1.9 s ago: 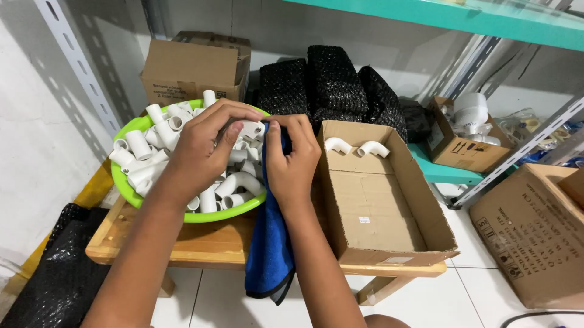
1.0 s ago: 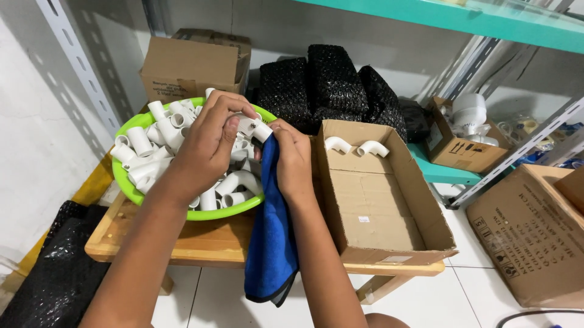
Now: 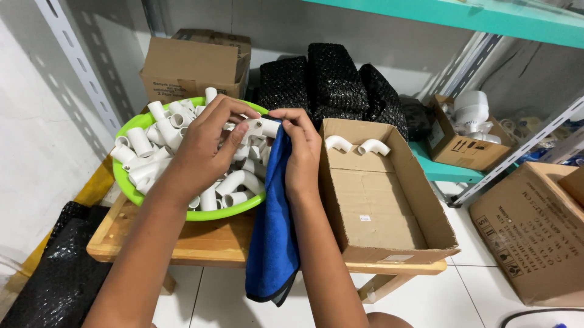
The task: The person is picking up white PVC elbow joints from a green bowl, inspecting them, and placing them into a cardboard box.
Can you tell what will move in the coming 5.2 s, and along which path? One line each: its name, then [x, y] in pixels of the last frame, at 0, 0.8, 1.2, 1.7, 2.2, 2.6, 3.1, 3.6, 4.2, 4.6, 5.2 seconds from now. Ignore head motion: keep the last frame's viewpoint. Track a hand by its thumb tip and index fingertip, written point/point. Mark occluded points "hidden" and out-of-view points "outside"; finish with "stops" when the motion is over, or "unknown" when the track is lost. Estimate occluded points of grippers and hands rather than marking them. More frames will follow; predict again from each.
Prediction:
white PVC elbow joint: [258, 127] [248, 116] [234, 119] stops
left hand: [243, 121]/[255, 118] [235, 116]/[246, 100] [217, 109]/[233, 101] [220, 113]/[238, 110] [216, 111]/[235, 106] [220, 114]/[235, 106] [224, 116]/[237, 110] [221, 114]/[234, 106] [216, 116]/[235, 106] [215, 118]/[231, 106] [216, 122]/[240, 105]
right hand: [288, 122]/[273, 113] [262, 125]/[262, 119] [248, 143]/[244, 119] [251, 132]/[249, 118] [251, 136]/[246, 124] [258, 135]/[248, 122] [259, 133]/[250, 117] [256, 135]/[246, 123] [249, 141]/[238, 130] stops

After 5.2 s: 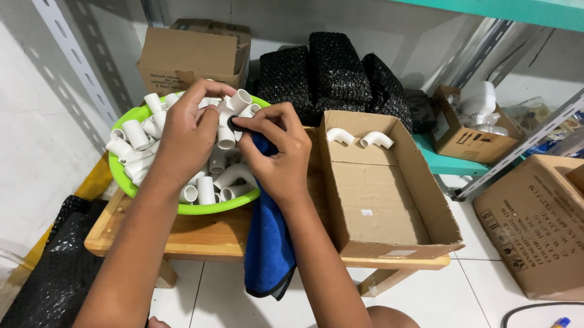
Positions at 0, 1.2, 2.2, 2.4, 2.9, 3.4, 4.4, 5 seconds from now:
white PVC elbow joint: [227, 113] [218, 100] [214, 94] [214, 94] [213, 95] [225, 96] [230, 103] [227, 107]
left hand: [210, 112]/[235, 94] [201, 107]/[219, 79] [214, 101]/[215, 69] [210, 108]/[214, 69] [214, 105]/[212, 68] [231, 99]/[231, 71] [232, 111]/[233, 85] [233, 110]/[238, 96]
right hand: [246, 131]/[237, 118] [260, 129]/[247, 117] [244, 120]/[246, 116] [243, 122]/[244, 114] [243, 127]/[244, 112] [247, 122]/[253, 115] [253, 119]/[257, 109] [247, 120]/[253, 111]

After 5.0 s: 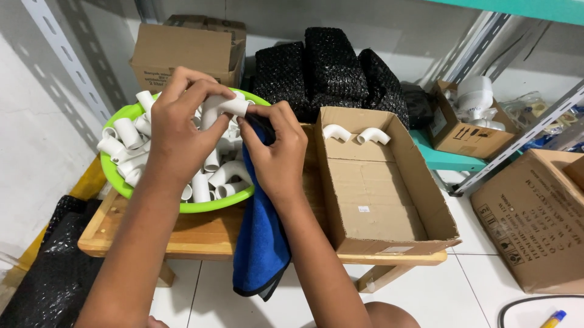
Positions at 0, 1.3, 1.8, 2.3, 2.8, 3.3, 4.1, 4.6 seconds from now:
white PVC elbow joint: [219, 105] [233, 96] [224, 92] [218, 90] [219, 91] [224, 95] [220, 94] [220, 103]
left hand: [225, 107]/[230, 93] [209, 97]/[227, 78] [216, 91]/[224, 81] [228, 106]/[220, 68] [228, 96]/[217, 58] [229, 104]/[218, 70] [217, 98]/[210, 80] [204, 111]/[238, 73]
right hand: [240, 118]/[246, 108] [249, 116]/[252, 106] [243, 118]/[246, 109] [242, 119]/[247, 113] [246, 121]/[247, 112] [247, 120]/[251, 113] [265, 111]/[265, 106] [246, 115]/[244, 108]

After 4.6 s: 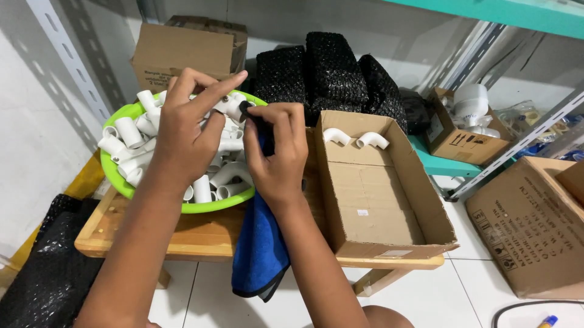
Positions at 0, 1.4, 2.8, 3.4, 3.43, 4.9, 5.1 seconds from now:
white PVC elbow joint: [225, 105] [219, 100] [238, 101] [232, 97] [232, 97] [224, 95] [221, 96]
left hand: [209, 112]/[244, 75] [208, 111]/[226, 92] [228, 105]/[245, 86] [219, 88]/[233, 83] [221, 89]/[232, 84] [235, 105]/[218, 78] [233, 107]/[213, 82]
right hand: [252, 118]/[250, 111] [237, 120]/[244, 106] [257, 116]/[262, 110] [251, 118]/[253, 112] stops

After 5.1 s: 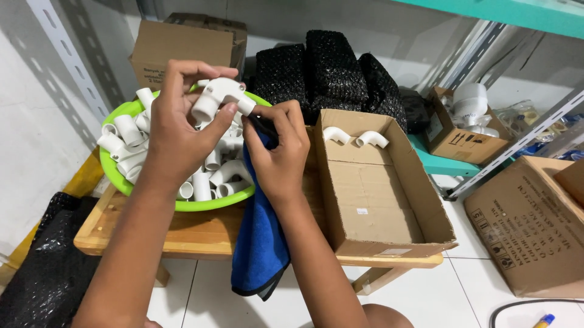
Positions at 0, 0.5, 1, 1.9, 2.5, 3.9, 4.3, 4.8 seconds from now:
white PVC elbow joint: [222, 93] [229, 101] [244, 111] [233, 89] hidden [385, 152] [384, 155] [389, 148]
blue cleaning cloth: [260, 223] [260, 223] [262, 223] [260, 223] outside [407, 226] stops
left hand: [234, 104]/[214, 79] [234, 107]/[245, 82] [242, 122]/[250, 92] [238, 102]/[221, 87] [276, 113]/[277, 99] [357, 155]/[352, 142] [356, 139]/[349, 134] [363, 131]/[350, 133]
right hand: [248, 117]/[251, 111] [261, 118]/[258, 108] [264, 119]/[263, 112] [271, 117]/[271, 104] [541, 124]/[503, 152] [365, 147]/[359, 140] [363, 146]/[363, 131] [364, 151]/[359, 143]

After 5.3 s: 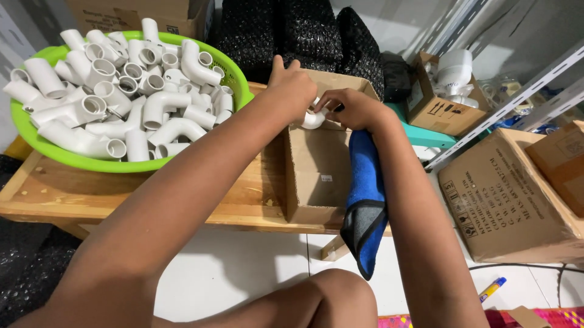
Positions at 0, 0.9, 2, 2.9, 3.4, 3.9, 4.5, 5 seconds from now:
white PVC elbow joint: [311, 118] [310, 116] [306, 114] [286, 126] [286, 126] [286, 126] [286, 126] hidden
blue cleaning cloth: [365, 196] [363, 196] [363, 197] [365, 189] [362, 185] [273, 202] [320, 224] [182, 247]
left hand: [296, 118]/[302, 108] [297, 112]/[304, 105] [295, 110]/[305, 103] [293, 73]/[300, 64] [208, 88]/[207, 85] [204, 121]/[207, 110] [179, 94]/[178, 76] [169, 77]/[173, 50]
right hand: [329, 115]/[315, 112] [324, 117]/[323, 106] [322, 120]/[324, 110] [338, 89]/[346, 81] [314, 70]/[312, 68] [235, 72]/[233, 76] [253, 91]/[249, 87] [247, 91]/[248, 84]

